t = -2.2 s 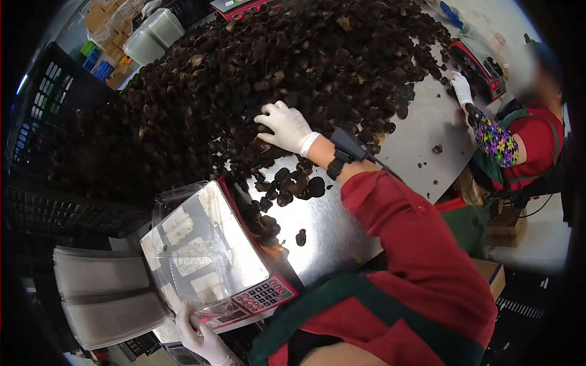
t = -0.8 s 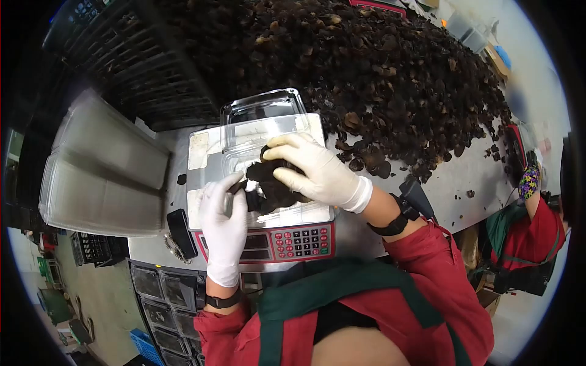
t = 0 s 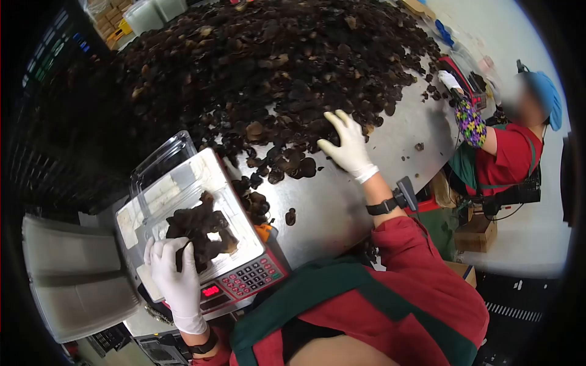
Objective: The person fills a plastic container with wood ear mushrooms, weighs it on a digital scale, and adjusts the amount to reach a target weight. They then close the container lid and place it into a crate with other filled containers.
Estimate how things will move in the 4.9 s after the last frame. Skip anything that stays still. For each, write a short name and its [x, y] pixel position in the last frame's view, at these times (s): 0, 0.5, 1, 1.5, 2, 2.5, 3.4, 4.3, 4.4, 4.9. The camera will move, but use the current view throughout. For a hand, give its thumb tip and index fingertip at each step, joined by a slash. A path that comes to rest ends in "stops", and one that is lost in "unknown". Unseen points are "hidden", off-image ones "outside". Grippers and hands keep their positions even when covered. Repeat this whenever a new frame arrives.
handful of wood ear mushrooms: hidden hidden hidden [309, 123] [272, 136] [170, 235] hidden hidden hidden hidden
small handful of wood ear mushrooms: hidden hidden hidden hidden hidden hidden hidden hidden [284, 122] [292, 133]
dark wood ear mushroom piece: hidden hidden hidden hidden hidden hidden [144, 203] [152, 187] [150, 184] [148, 177]
left hand: [188, 246]/[184, 245] [186, 250]/[185, 245] [188, 251]/[186, 244] [178, 266]/[172, 251] [172, 273]/[167, 260] [185, 266]/[153, 242] [107, 276]/[98, 261] [148, 185]/[148, 180] [141, 190]/[142, 185] [146, 180]/[151, 167]
right hand: [322, 143]/[329, 114] [288, 137]/[285, 96] [277, 130]/[276, 112] [302, 106]/[285, 97] [265, 120]/[242, 111] [164, 245]/[142, 220] [270, 124]/[270, 123] [265, 102]/[260, 111] [271, 99]/[263, 108] [284, 99]/[269, 108]

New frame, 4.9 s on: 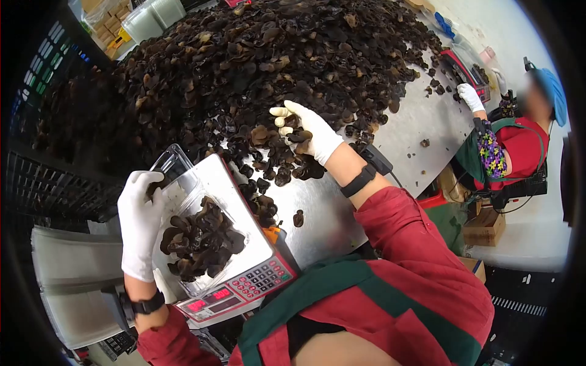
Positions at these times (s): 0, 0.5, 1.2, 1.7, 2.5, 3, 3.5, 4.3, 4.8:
small handful of wood ear mushrooms: [297, 135] [204, 217] [274, 164] [286, 176] [377, 204] [421, 220] [238, 221] hidden hidden
light brown mushroom piece: hidden hidden hidden [201, 240] [324, 263] hidden hidden hidden hidden
left hand: [153, 189]/[158, 178] [162, 223]/[161, 207] [139, 257]/[134, 239] [192, 252]/[192, 244] [310, 268]/[318, 259] [370, 282]/[377, 259] [141, 322]/[140, 305] [136, 214]/[124, 206] [137, 209]/[119, 199]
right hand: [287, 102]/[273, 112] [163, 177]/[158, 188] [262, 142]/[248, 143] [277, 176]/[269, 168] [373, 196]/[374, 201] [426, 190]/[404, 193] [224, 208]/[198, 197] [310, 164]/[303, 157] [276, 176]/[275, 170]

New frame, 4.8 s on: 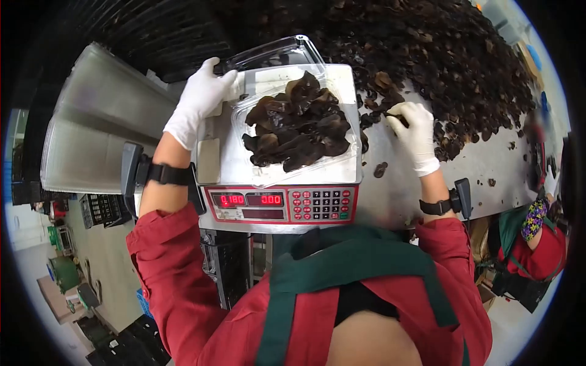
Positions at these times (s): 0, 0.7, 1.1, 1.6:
clear plastic clamshell container: [289, 112] [301, 122] [297, 128] [278, 189]
left hand: [232, 72]/[212, 57] [220, 157]/[240, 133] [251, 180]/[234, 136] [261, 247]/[239, 213]
right hand: [389, 119]/[392, 114] [387, 109]/[381, 97] [355, 143]/[342, 115] [339, 188]/[334, 148]

